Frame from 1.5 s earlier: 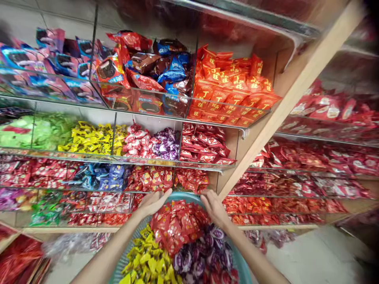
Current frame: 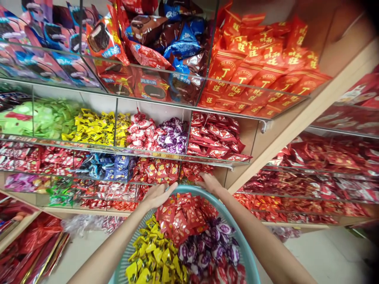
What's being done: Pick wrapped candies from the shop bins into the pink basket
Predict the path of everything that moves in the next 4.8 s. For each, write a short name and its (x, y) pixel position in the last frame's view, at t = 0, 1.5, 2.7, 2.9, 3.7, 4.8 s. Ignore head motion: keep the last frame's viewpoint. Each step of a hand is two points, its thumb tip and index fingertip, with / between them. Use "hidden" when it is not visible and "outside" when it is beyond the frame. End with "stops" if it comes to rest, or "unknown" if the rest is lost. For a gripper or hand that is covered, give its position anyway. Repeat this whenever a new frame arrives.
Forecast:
teal plastic basket of candies: (185, 246) (180, 255) (182, 244) (184, 244) (182, 267) (183, 268)
right hand: (198, 182)/(199, 177) (175, 201)/(173, 189) (191, 180)/(184, 168) (190, 179)/(184, 169) (202, 229)/(194, 209) (189, 223)/(181, 206)

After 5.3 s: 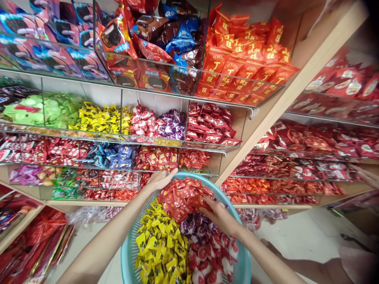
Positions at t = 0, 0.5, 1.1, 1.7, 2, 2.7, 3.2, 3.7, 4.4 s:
teal plastic basket of candies: (185, 235) (185, 235) (184, 231) (186, 219) (185, 217) (185, 219) (186, 216) (184, 218) (184, 220)
right hand: (202, 209)/(200, 208) (176, 222)/(176, 215) (176, 209)/(183, 204) (189, 151)/(189, 150) unknown

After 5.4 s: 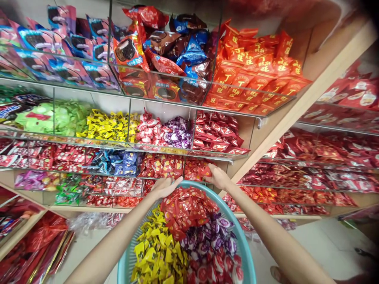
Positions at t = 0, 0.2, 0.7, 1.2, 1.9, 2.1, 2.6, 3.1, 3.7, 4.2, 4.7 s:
teal plastic basket of candies: (186, 243) (186, 242) (185, 238) (185, 228) (184, 231) (184, 231) (185, 234) (184, 234) (185, 231) (186, 232) (185, 236)
handful of red wrapped candies: (207, 171) (204, 197) hidden hidden hidden hidden hidden hidden hidden hidden hidden
handful of red wrapped candies: hidden hidden hidden hidden hidden hidden hidden hidden hidden (198, 171) (207, 171)
right hand: (206, 178)/(207, 172) (202, 203)/(201, 197) (194, 228)/(190, 218) (194, 226)/(190, 216) (198, 200)/(195, 207) (197, 201)/(196, 200) (189, 203)/(190, 199) (193, 193)/(194, 189) (193, 180)/(191, 167) (195, 175)/(194, 166) (207, 165)/(205, 166)

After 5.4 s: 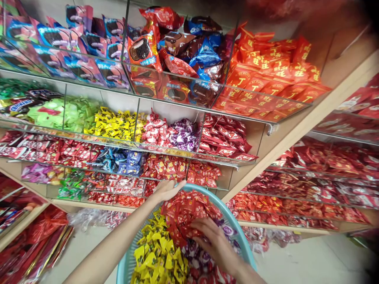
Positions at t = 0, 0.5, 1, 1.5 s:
right hand: (198, 237)/(190, 226) (170, 222)/(169, 213) (177, 218)/(175, 211) (205, 215)/(205, 211)

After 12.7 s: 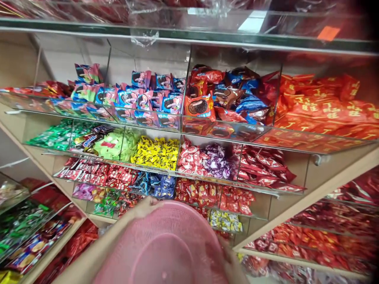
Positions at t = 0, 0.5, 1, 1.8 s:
pink plastic basket: (165, 254) (175, 261) (179, 263) (186, 266)
right hand: (213, 249)/(210, 237) (210, 200)/(212, 191) (201, 195)/(205, 182) (184, 245)/(184, 231)

